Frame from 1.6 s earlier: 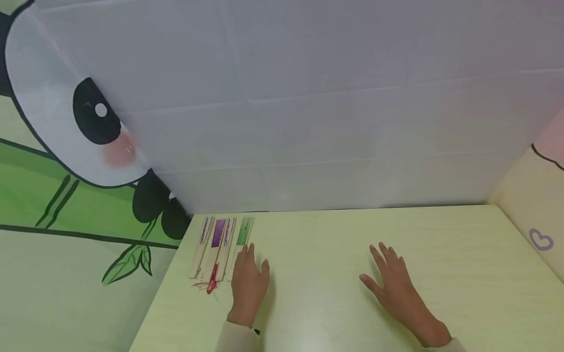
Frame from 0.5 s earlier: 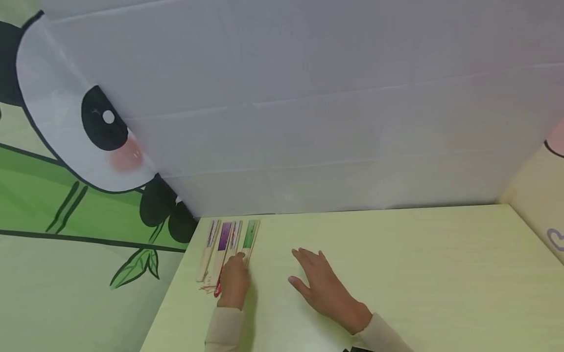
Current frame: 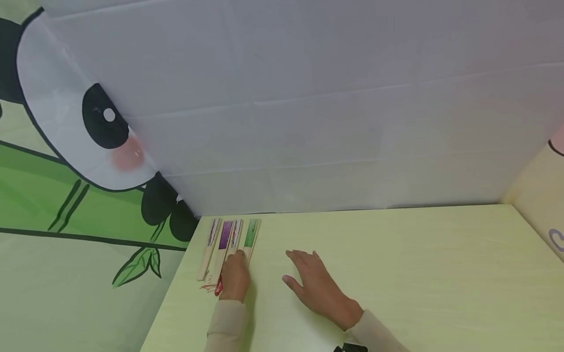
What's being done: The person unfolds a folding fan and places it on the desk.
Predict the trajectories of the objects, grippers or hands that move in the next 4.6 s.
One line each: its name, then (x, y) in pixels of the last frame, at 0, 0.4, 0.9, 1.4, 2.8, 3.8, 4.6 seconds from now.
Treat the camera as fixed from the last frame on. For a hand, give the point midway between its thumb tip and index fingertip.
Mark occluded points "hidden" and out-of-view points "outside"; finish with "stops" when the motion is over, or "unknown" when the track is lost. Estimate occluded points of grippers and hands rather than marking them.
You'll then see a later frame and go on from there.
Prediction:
green folding fan: (248, 247) (252, 250) (263, 254) (284, 261) (312, 260) (326, 251) (349, 249)
left hand: (235, 258) (237, 263) (250, 268) (273, 274) (292, 269) (292, 271) (311, 265)
right hand: (279, 264) (269, 262) (265, 258) (280, 259) (328, 265) (354, 266) (378, 271)

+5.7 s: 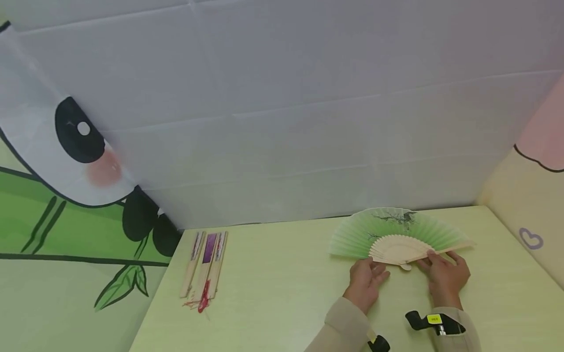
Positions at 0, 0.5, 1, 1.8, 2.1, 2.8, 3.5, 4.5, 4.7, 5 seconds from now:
left hand: (363, 258) (362, 261) (350, 261) (289, 248) (266, 248) (224, 259) (207, 270) (209, 273) (210, 273) (214, 274)
right hand: (428, 249) (435, 252) (418, 255) (334, 256) (319, 260) (291, 265) (272, 268) (260, 270) (251, 269) (247, 271)

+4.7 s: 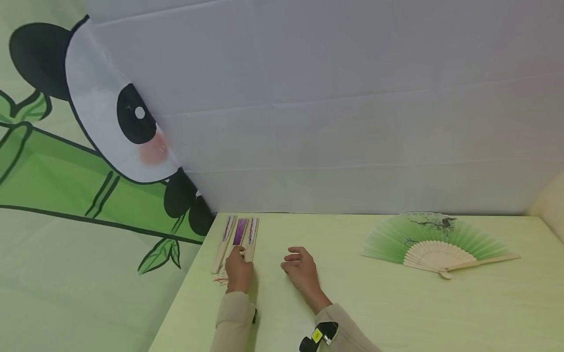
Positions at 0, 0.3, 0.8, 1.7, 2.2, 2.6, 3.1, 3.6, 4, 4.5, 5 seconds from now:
white folding fan with red blossoms: (251, 245) (252, 245) (283, 245) (317, 256) (327, 257) (333, 256) (338, 255) (343, 254) (347, 252) (351, 250) (356, 248)
left hand: (239, 255) (242, 257) (274, 256) (307, 261) (316, 262) (320, 262) (321, 260) (319, 260) (321, 261) stops
right hand: (277, 256) (273, 257) (282, 252) (309, 256) (323, 258) (331, 257) (343, 256) (352, 257) (360, 257) (372, 256) (383, 258)

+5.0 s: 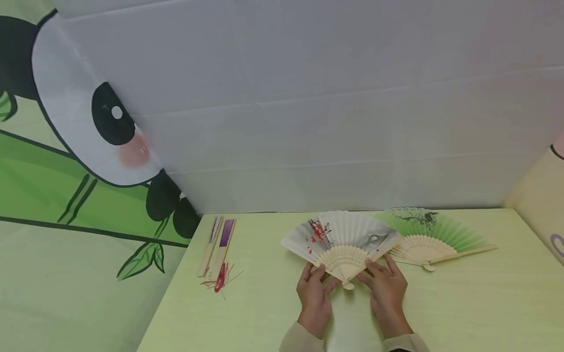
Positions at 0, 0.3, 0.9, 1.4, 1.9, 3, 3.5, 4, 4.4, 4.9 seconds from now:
white folding fan with red blossoms: (343, 245) (347, 245) (359, 248) (383, 257) (419, 273) (443, 302) stops
left hand: (312, 258) (314, 258) (325, 263) (344, 275) (375, 292) (400, 334) (395, 340) (351, 287) (313, 262) (291, 256)
right hand: (369, 254) (376, 256) (390, 268) (421, 285) (463, 303) (498, 327) (505, 331) unknown

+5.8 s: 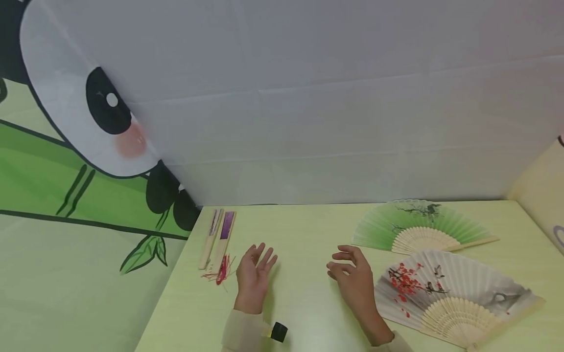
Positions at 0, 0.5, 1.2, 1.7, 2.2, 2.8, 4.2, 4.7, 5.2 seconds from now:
purple folding fan with red tassel: (223, 241) (223, 241) (223, 241) (224, 241) (226, 241) (237, 242) (294, 254) (304, 254) (305, 251)
left hand: (245, 246) (222, 246) (208, 242) (214, 251) (217, 256) (227, 254) (285, 258) (293, 259) (290, 255)
right hand: (325, 254) (302, 251) (271, 249) (260, 252) (254, 251) (254, 255) (287, 251) (303, 252) (314, 249)

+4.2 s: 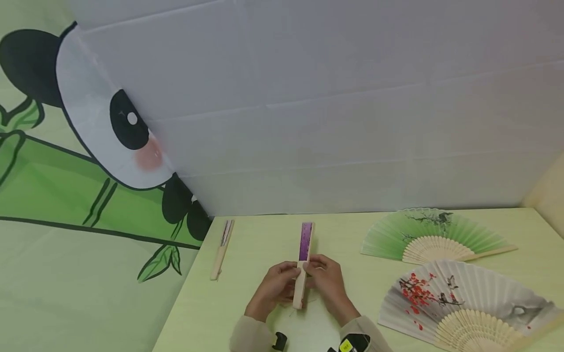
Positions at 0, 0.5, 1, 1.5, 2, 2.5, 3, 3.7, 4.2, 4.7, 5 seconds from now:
purple folding fan with red tassel: (303, 262) (313, 263) (314, 259) (318, 256) (321, 252) (323, 248) (324, 243) (323, 236) stops
left hand: (294, 266) (302, 267) (300, 264) (297, 264) (295, 264) (293, 265) (293, 263) (287, 259) (283, 254) stops
right hand: (297, 259) (312, 261) (323, 257) (333, 254) (343, 252) (350, 250) (354, 249) (352, 246) (346, 244) stops

